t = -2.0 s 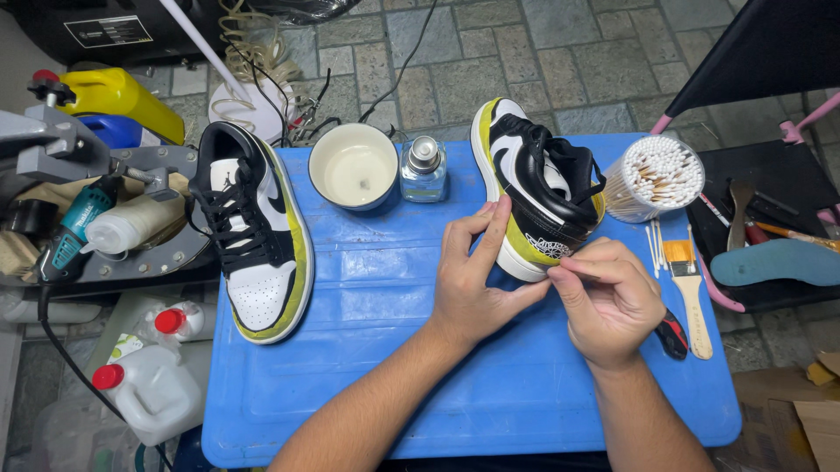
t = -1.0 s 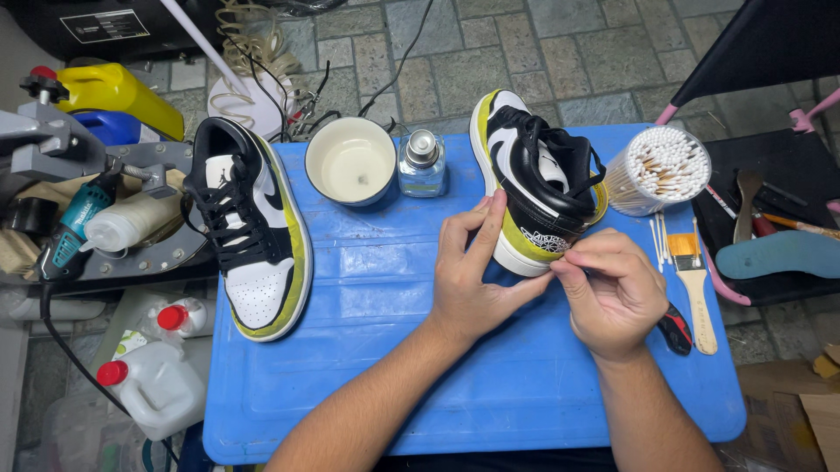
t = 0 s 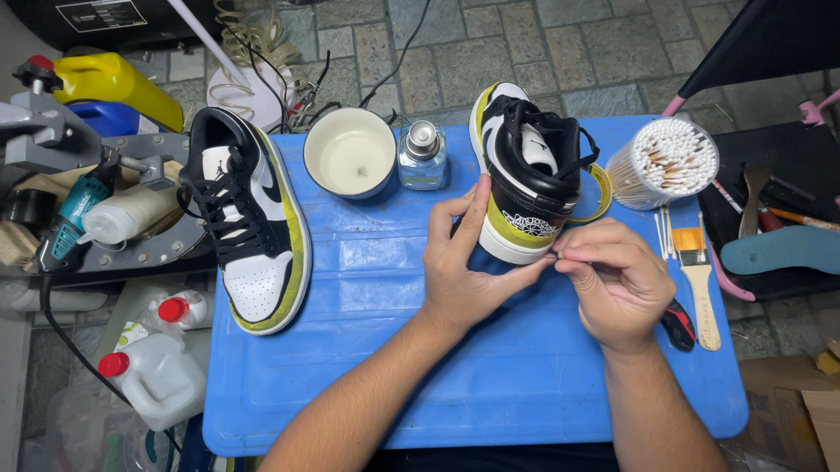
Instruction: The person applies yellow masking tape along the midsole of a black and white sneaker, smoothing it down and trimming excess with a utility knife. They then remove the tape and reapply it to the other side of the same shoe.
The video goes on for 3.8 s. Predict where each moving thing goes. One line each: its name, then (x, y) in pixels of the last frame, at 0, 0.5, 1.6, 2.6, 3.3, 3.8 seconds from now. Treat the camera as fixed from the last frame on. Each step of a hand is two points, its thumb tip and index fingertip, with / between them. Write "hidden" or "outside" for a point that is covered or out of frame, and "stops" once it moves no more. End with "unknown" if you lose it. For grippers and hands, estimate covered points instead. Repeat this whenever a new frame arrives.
black and white sneaker with yellow tape: (528, 173) (527, 172) (525, 175) (503, 175) stops
left hand: (546, 259)/(481, 175) (544, 260)/(483, 177) (545, 267)/(478, 178) (525, 255)/(450, 174) (519, 256)/(448, 175) (516, 259)/(450, 176)
right hand: (555, 259)/(571, 249) (553, 251)/(575, 246) (556, 251)/(572, 243) (536, 234)/(548, 223) (548, 231)/(556, 220) (545, 224)/(555, 215)

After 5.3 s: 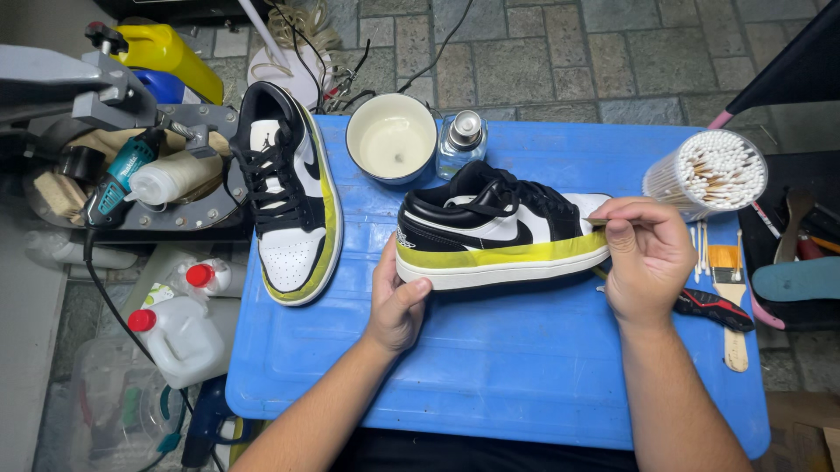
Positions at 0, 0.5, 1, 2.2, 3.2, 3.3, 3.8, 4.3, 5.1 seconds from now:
small utility knife blade: (595, 222) (565, 237) (473, 277) hidden hidden hidden hidden hidden hidden
left hand: (427, 281)/(427, 219) (429, 257)/(414, 217) (426, 253)/(410, 215) (429, 253)/(411, 217) (436, 252)/(416, 220) (435, 251)/(416, 221) (442, 251)/(416, 222) (443, 252)/(418, 227) (445, 257)/(438, 224)
right hand: (610, 221)/(617, 220) (576, 235)/(591, 232) (480, 277)/(483, 268) (508, 274)/(511, 264) (500, 272)/(504, 264) (499, 274)/(503, 265) (499, 274)/(501, 268) (502, 277)/(504, 271) (554, 263)/(558, 256)

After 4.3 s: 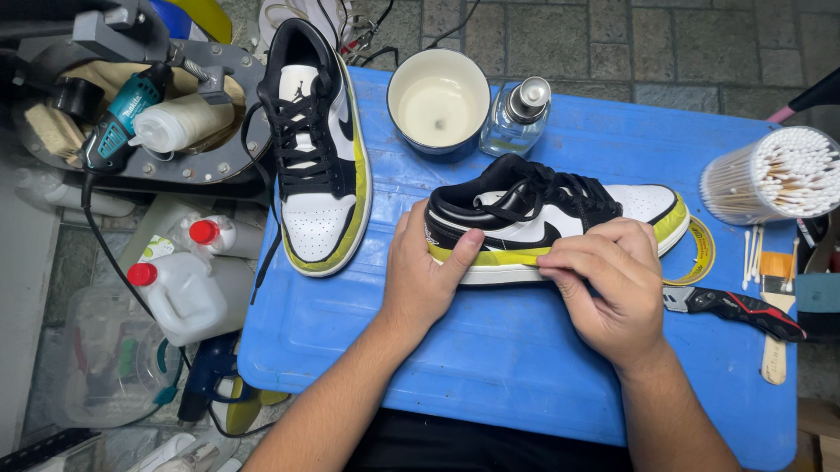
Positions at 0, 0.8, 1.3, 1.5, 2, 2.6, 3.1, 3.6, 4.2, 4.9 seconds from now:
left hand: (482, 235)/(453, 205) (486, 241)/(482, 204) stops
right hand: (545, 268)/(550, 263) (604, 258)/(610, 251) (601, 259)/(608, 252) (600, 257)/(607, 250) (577, 263)/(584, 253) (574, 259)/(581, 251) (572, 260)/(579, 252) (579, 260)/(584, 252) (585, 259)/(592, 251) (591, 260)/(596, 250)

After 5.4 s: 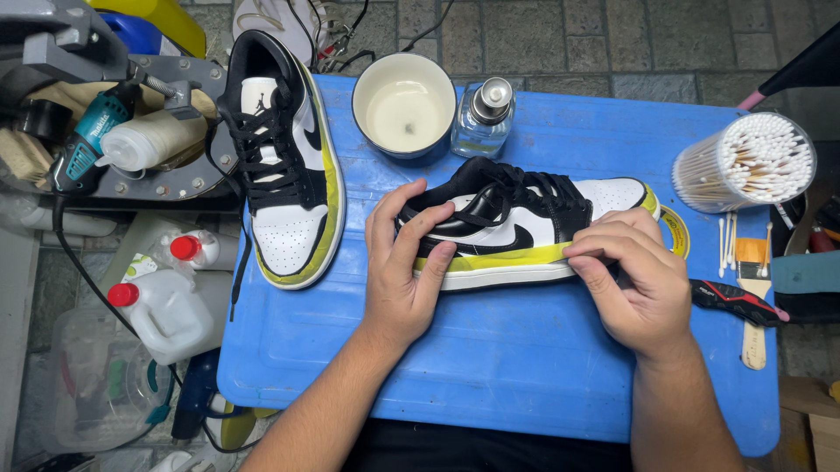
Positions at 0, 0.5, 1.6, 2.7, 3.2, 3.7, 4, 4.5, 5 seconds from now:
right hand: (570, 255)/(574, 247) (534, 263)/(540, 255) (527, 264)/(531, 256) stops

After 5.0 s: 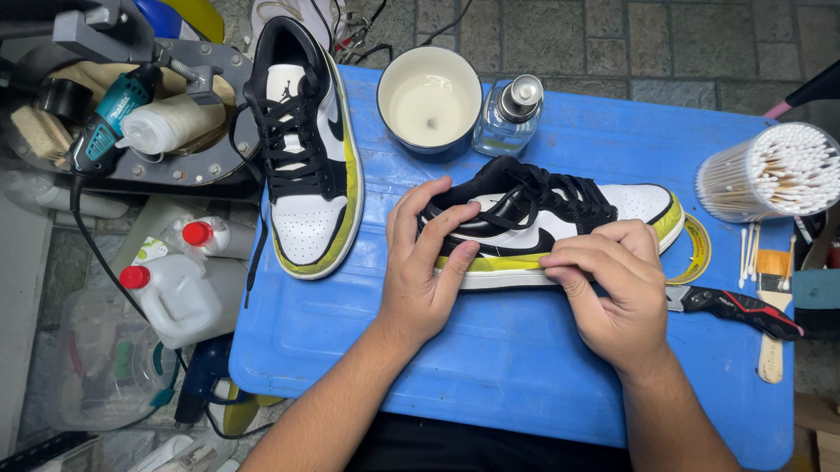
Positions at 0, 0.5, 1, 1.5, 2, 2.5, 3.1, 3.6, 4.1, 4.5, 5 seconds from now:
black and white sneaker with yellow tape: (542, 224) (541, 224) (541, 223) (543, 226) (543, 226) (544, 226) (538, 230) (534, 242) (532, 245) (492, 243) (482, 242)
small utility knife blade: hidden hidden hidden hidden hidden hidden hidden (696, 218) (664, 215) (630, 247) (569, 272)
left hand: (477, 245)/(474, 209) (476, 244)/(474, 210) (476, 245)/(474, 211) (476, 246)/(474, 211) (476, 246)/(474, 211) (476, 245)/(473, 211) (456, 253)/(459, 224) (448, 270)/(459, 244) (511, 273)/(483, 239) (467, 230)/(444, 209) (530, 306)/(542, 267)
right hand: (545, 267)/(549, 260) (543, 267)/(547, 260) (543, 268)/(548, 259) (554, 262)/(560, 256) (560, 266)/(565, 256) (575, 267)/(582, 258) (623, 249)/(621, 243) (713, 213)/(706, 213) (669, 213)/(666, 204) (639, 245)/(638, 237) (586, 269)/(590, 256)

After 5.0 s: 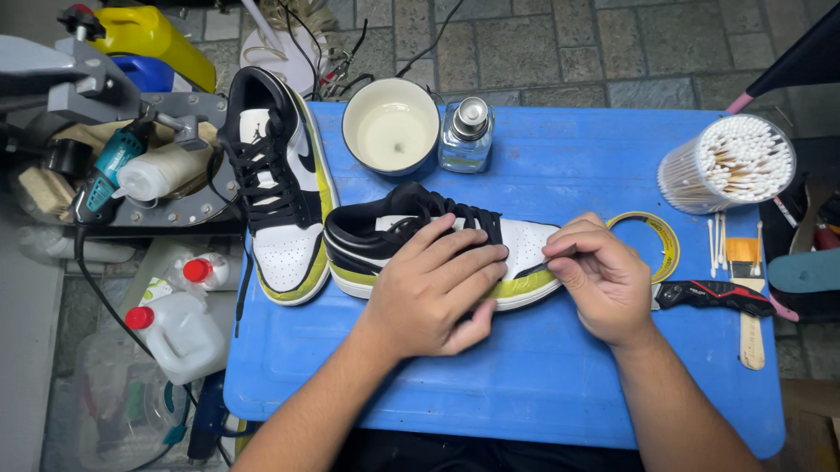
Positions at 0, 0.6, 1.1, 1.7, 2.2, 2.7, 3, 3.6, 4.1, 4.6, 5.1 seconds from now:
black and white sneaker with yellow tape: (444, 249) (442, 240) (441, 241) (442, 240) (441, 242) (441, 242) (441, 241) (441, 241) (445, 248) (439, 268) (472, 264)
small utility knife blade: (533, 269) (526, 270) (523, 270) (522, 270) (521, 273) (529, 274) (531, 275) (530, 274) (549, 266) (639, 207) (709, 207)
left hand: (496, 304)/(500, 266) (508, 303)/(512, 248) stops
right hand: (549, 264)/(550, 251) (533, 271)/(535, 260) (534, 274)/(535, 263) (532, 274)/(533, 264) (529, 275)/(531, 265) (536, 273)/(538, 263) (538, 275)/(540, 265) (538, 274)/(539, 264) (562, 259)/(561, 249) (649, 202)/(652, 192) (720, 206)/(720, 196)

